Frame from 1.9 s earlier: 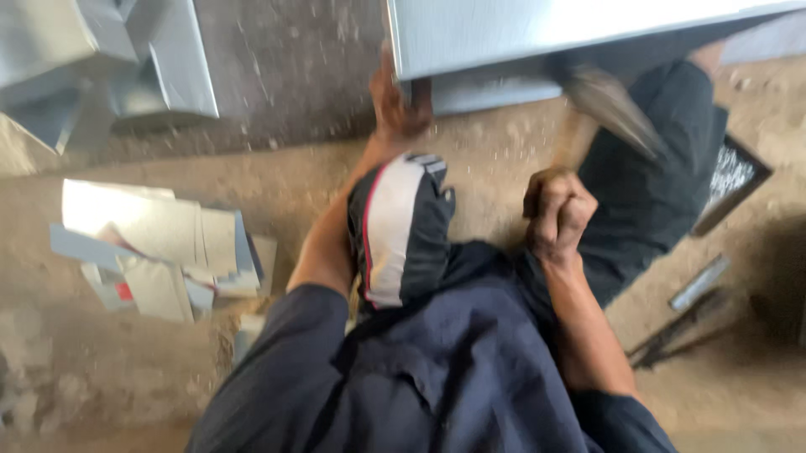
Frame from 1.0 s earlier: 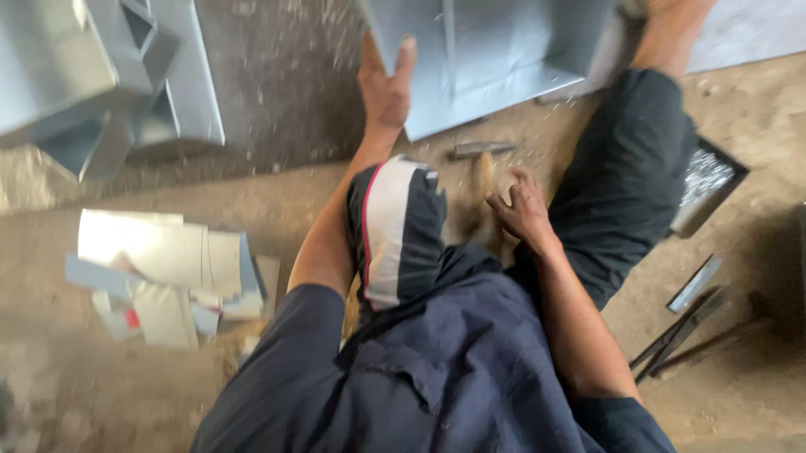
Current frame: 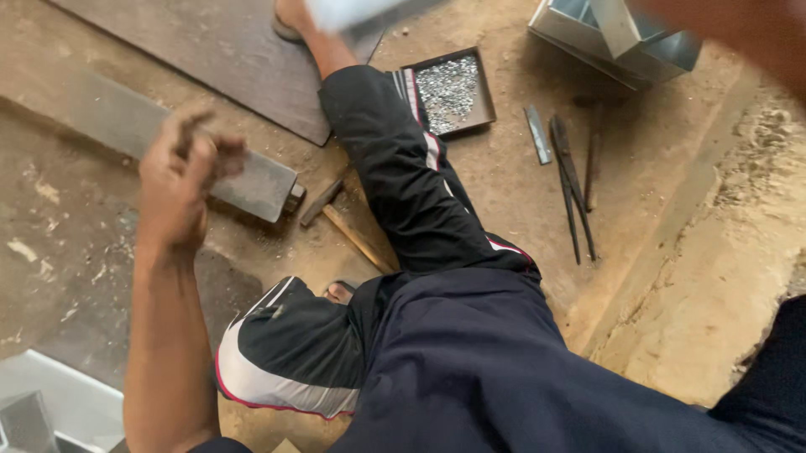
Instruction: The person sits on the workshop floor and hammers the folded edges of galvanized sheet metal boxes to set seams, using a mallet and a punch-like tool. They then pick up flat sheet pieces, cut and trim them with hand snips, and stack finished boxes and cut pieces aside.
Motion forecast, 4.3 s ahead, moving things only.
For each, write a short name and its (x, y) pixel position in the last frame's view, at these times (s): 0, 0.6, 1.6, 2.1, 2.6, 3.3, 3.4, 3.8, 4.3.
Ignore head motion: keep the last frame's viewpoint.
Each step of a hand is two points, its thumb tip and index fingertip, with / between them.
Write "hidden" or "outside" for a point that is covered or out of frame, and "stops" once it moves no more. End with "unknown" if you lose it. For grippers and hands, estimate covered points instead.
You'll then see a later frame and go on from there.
galvanized sheet metal box: (365, 13) outside hidden hidden hidden hidden hidden hidden hidden
left hand: (205, 137)/(213, 112) (316, 266)/(327, 247) (317, 331)/(295, 319) (298, 394)/(289, 396) outside outside outside outside outside
right hand: (356, 38)/(385, 50) (496, 54)/(505, 55) (302, 250)/(302, 245) (317, 249)/(319, 247) (325, 251)/(331, 251) (319, 262)/(326, 260) (320, 261)/(329, 257) (310, 280)/(303, 279) (333, 251)/(340, 245)

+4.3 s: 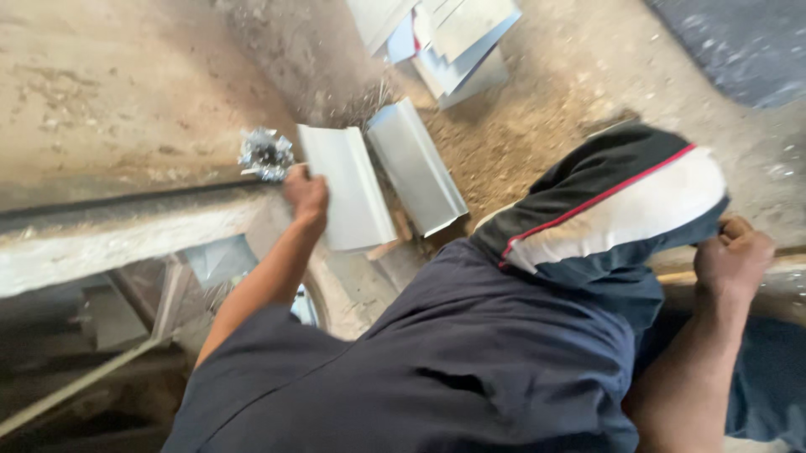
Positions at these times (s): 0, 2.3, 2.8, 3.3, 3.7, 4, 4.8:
long hand snips: hidden hidden hidden hidden (736, 122) (754, 140) (760, 135)
folded sheet metal channel: (348, 186) outside stops
small creased metal sheet: (378, 20) outside outside outside outside outside outside
left hand: (321, 173)/(320, 166) outside (399, 6)/outside outside outside outside outside

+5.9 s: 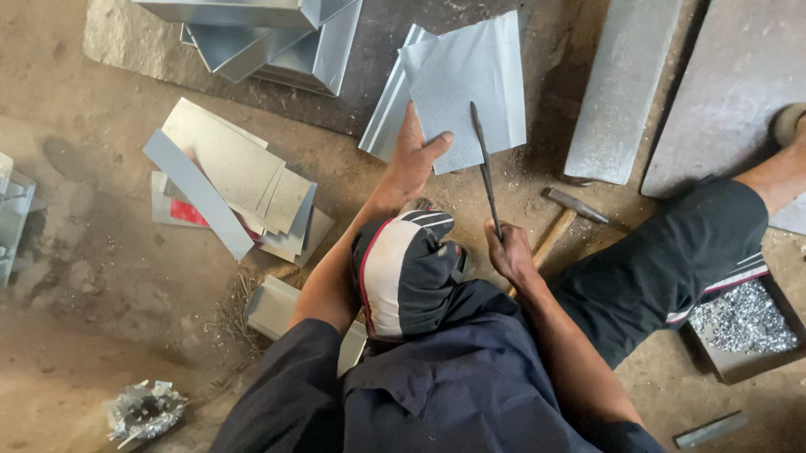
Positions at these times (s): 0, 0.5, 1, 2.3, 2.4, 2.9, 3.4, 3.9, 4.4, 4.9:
long hand snips: (486, 174) (487, 176) (497, 170) (554, 224) (559, 231) (564, 220) (560, 217) (555, 224) (530, 190) (497, 198)
small creased metal sheet: (463, 93) (469, 123) (470, 148) (438, 71) (438, 71) (438, 71) hidden hidden hidden hidden
narrow silver metal strip: hidden hidden hidden (507, 183) (506, 185) (414, 121) (401, 112) (412, 108) stops
left hand: (450, 140)/(436, 94) (460, 167)/(450, 126) (470, 188)/(465, 147) (496, 206)/(534, 150) (499, 200)/(537, 143) (383, 135)/(379, 137) (388, 142)/(364, 133) (317, 164)/(293, 162) (232, 221)/(203, 230) (257, 215)/(226, 206)
right hand: (488, 221)/(493, 238) (487, 218)/(491, 236) (490, 218)/(491, 234) (535, 278)/(539, 310) (538, 282)/(539, 313) (540, 265)/(537, 287) (538, 264)/(538, 288) (544, 263)/(547, 286) (520, 232)/(526, 258) (499, 245)/(496, 259)

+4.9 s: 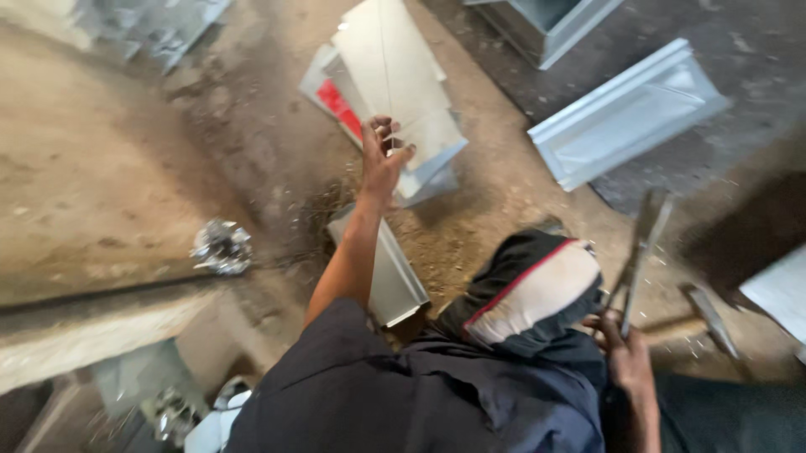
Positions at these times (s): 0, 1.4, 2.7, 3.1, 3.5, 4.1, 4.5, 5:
long hand snips: (639, 267) (637, 261) (601, 269) (603, 267) (586, 283) (587, 286) (586, 273) (589, 272)
metal strip with red printed side: (387, 88) (725, 205) (682, 117) (692, 127) (785, 130) (785, 130) (785, 130) hidden
short red printed metal piece: hidden hidden (707, 242) (707, 242) (726, 247) (722, 230) (616, 118) (622, 126)
left hand: (412, 146)/(391, 120) (615, 204)/(675, 157) (638, 90)/(656, 67) (629, 104)/(651, 76) (683, 265)/(764, 223) (693, 222)/(713, 180) (582, 111)/(609, 93) (578, 133)/(602, 107)
right hand: (609, 313)/(592, 320) (606, 306)/(598, 321) (583, 309)/(584, 334) (585, 309)/(585, 333) (575, 316)/(578, 339) stops

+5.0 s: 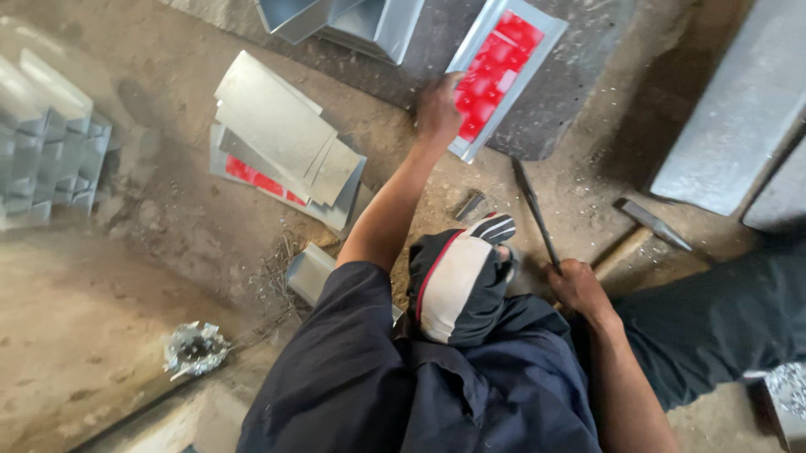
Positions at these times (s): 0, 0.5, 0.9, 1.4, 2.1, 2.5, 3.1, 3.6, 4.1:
large flat galvanized sheet: (272, 113) (272, 113) (272, 113) (269, 122) (267, 126) (265, 117) (235, 124) (499, 57) (481, 66)
left hand: (457, 100)/(464, 69) (394, 138)/(386, 127) (295, 138)/(255, 158) (282, 160)/(239, 176) (274, 167)/(237, 171) (311, 139)/(242, 148) (274, 181)/(261, 163) (438, 106)/(429, 75) (434, 107)/(431, 83)
right hand: (545, 266)/(558, 279) (553, 277)/(555, 285) (555, 279)/(559, 279) (552, 269)/(571, 279) (554, 265)/(574, 282) (553, 268)/(577, 288) (551, 271)/(566, 288) (549, 275)/(558, 296) (545, 276)/(557, 297)

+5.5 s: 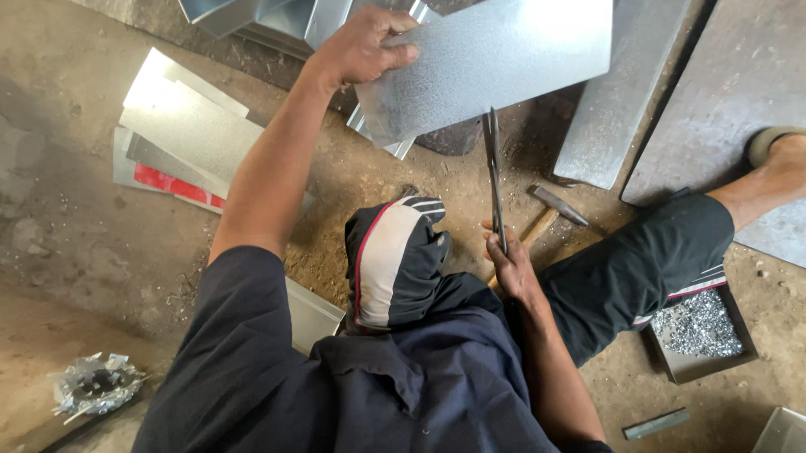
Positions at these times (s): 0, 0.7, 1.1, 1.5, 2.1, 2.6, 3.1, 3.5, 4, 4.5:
long hand snips: (495, 182) (496, 180) (497, 179) (501, 184) (500, 195) (525, 188) (504, 188) (504, 191) (508, 185) (499, 193)
large flat galvanized sheet: (485, 63) (497, 84) (499, 106) (498, 125) (455, 159) (470, 43) (493, 71) (504, 87) (512, 103) (501, 133)
rectangular galvanized offcut: hidden hidden hidden hidden (605, 133) (485, 170) stops
left hand: (417, 56)/(423, 34) (430, 75)/(437, 54) (432, 97)/(440, 76) (439, 115)/(448, 93) (450, 139)/(457, 121) (454, 78)/(454, 55) (467, 91)/(472, 60) (481, 107)/(488, 73) (488, 134)/(496, 99) (482, 167)/(491, 141)
right hand: (491, 236)/(485, 226) (491, 232)/(493, 245) (491, 235)/(490, 245) (493, 236)/(489, 243) (493, 230)/(496, 250) (503, 235)/(503, 238) (497, 238)/(492, 229) (497, 240)/(492, 235) (497, 233)/(492, 241) (491, 233)/(490, 246)

